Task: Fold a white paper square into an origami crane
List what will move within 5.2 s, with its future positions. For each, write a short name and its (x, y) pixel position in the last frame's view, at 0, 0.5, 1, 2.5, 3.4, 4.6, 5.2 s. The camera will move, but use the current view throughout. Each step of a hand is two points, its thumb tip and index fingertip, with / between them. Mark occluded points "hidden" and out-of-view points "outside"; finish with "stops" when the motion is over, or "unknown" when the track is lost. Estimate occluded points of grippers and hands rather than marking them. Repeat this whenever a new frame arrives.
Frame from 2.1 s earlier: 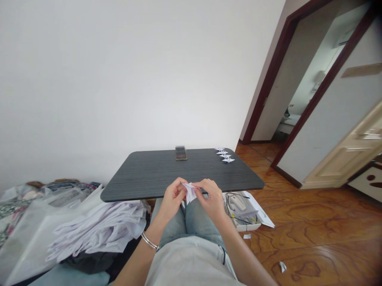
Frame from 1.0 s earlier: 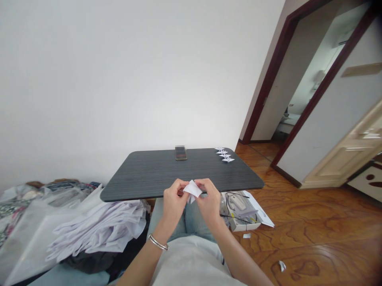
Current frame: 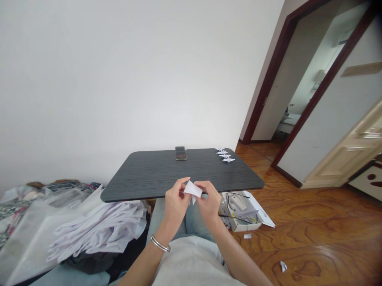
left hand: (189, 190)/(189, 180) (189, 190)/(190, 180) (186, 187)/(188, 179) (188, 184)/(191, 180) (189, 189)/(192, 177) (195, 196)/(195, 182) (197, 197)/(197, 184)

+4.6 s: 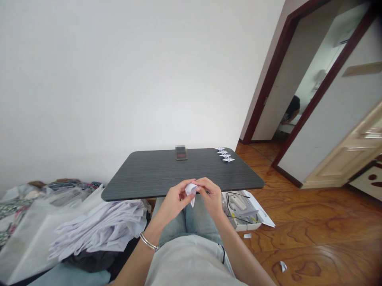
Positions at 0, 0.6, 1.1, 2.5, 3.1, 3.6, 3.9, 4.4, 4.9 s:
folded white origami paper: (192, 191) (192, 192) (193, 191) (190, 194) (193, 198) (193, 198) (194, 198) (191, 192) (186, 182)
left hand: (195, 196)/(195, 181) (197, 196)/(197, 183) (188, 188)/(198, 183) (193, 192)/(194, 186) (195, 193)/(198, 188) (193, 191)/(199, 188) (194, 191)/(199, 187) (188, 189)/(194, 183) (180, 186)/(187, 179)
right hand: (196, 187)/(192, 185) (194, 187)/(192, 187) (195, 188)/(194, 185) (192, 196)/(191, 191) (197, 190)/(196, 192) (197, 191)/(196, 193) (196, 189)/(195, 191) (194, 194)/(193, 194) (191, 190)/(192, 194)

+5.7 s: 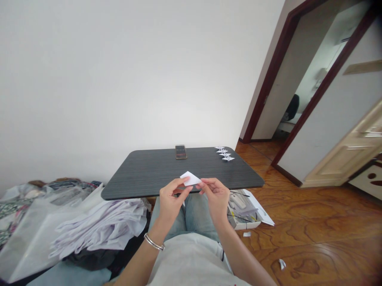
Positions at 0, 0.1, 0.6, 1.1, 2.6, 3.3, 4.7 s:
left hand: (190, 188)/(189, 180) (188, 186)/(190, 183) (189, 186)/(185, 185) (186, 186)/(183, 185) (186, 183)/(182, 182) (187, 185)/(183, 177) (189, 186)/(187, 180)
right hand: (200, 182)/(201, 181) (201, 182)/(201, 181) (199, 183)/(200, 181) (197, 184)/(199, 183) (200, 184)/(200, 185) (198, 182)/(199, 185) (196, 183)/(197, 191)

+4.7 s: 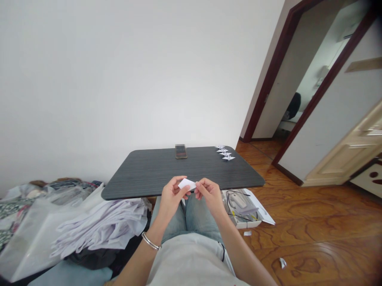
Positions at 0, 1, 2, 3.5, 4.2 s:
folded white origami paper: (187, 184) (190, 188) (193, 193) (188, 191) (187, 190)
left hand: (190, 185)/(187, 179) (189, 185)/(188, 185) (193, 190)/(192, 189) stops

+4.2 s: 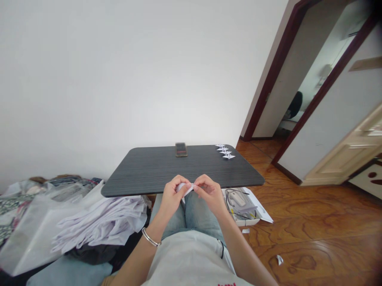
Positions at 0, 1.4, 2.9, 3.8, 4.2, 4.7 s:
left hand: (191, 184)/(190, 189) (189, 182)/(186, 183) (188, 182)/(190, 180) (189, 179)/(189, 182) (192, 185)/(190, 183) (191, 184)/(188, 189)

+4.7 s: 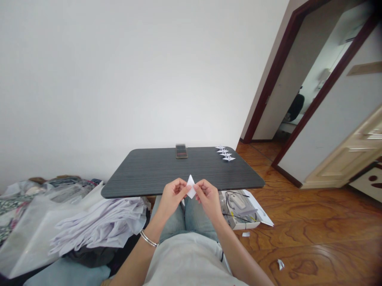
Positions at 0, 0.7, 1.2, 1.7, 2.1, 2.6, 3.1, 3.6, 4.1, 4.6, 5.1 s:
folded white origami paper: (191, 188) (185, 192) (185, 190) (186, 190) (191, 183) stops
left hand: (191, 186)/(188, 190) (187, 182)/(182, 190) (181, 178)/(180, 184) (186, 181)/(183, 186) (188, 184)/(188, 181) (189, 184)/(190, 185) (190, 186)/(189, 187) (189, 185)/(187, 187) stops
right hand: (195, 185)/(196, 191) (188, 191)/(192, 199) (186, 193)/(192, 201) (188, 191)/(193, 199) (196, 183)/(198, 194) (196, 183)/(196, 195) (193, 184)/(196, 187) (194, 187)/(191, 187) (190, 191)/(188, 185) (189, 191)/(190, 188) (194, 188)/(190, 186)

